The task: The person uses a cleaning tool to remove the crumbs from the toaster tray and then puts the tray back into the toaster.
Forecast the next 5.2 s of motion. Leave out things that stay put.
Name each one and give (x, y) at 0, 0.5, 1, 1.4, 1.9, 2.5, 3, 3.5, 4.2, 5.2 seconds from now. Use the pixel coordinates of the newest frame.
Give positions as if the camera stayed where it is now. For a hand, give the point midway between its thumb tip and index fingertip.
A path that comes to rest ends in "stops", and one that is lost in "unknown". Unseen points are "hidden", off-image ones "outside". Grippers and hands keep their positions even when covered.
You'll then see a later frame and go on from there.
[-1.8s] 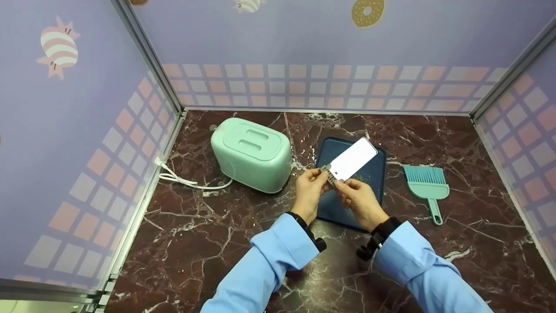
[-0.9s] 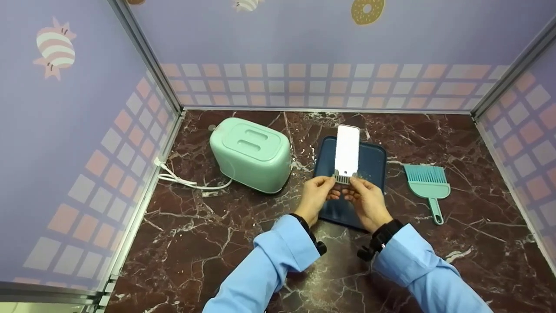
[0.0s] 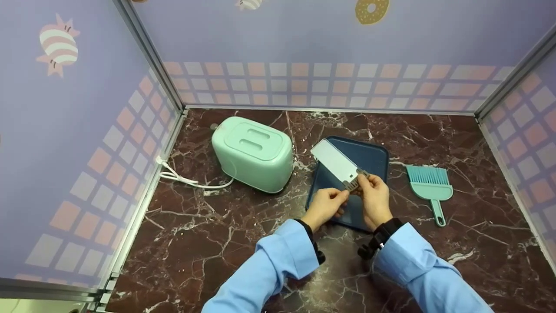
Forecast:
silver metal crumb tray: (336, 163) (341, 163) (335, 167) (327, 175) (313, 186) (310, 187) (307, 188) (306, 188) (303, 188) (301, 186)
left hand: (344, 192) (306, 156) (276, 137) (276, 133) unknown
right hand: (356, 172) (362, 170) (358, 172) (349, 178) (335, 186) (332, 188) (326, 188) (324, 188) (318, 185) (312, 188)

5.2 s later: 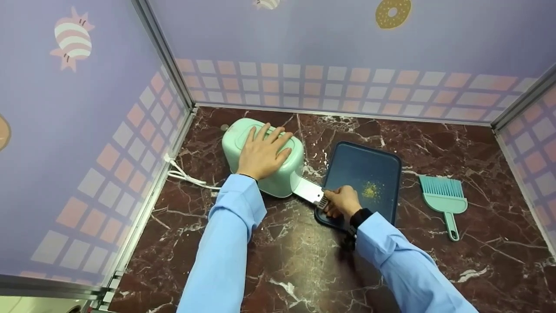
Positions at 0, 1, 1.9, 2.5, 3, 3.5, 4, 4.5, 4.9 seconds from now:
silver metal crumb tray: (310, 192) (304, 188) stops
right hand: (322, 194) (316, 188) (312, 185) (309, 183) (304, 181) stops

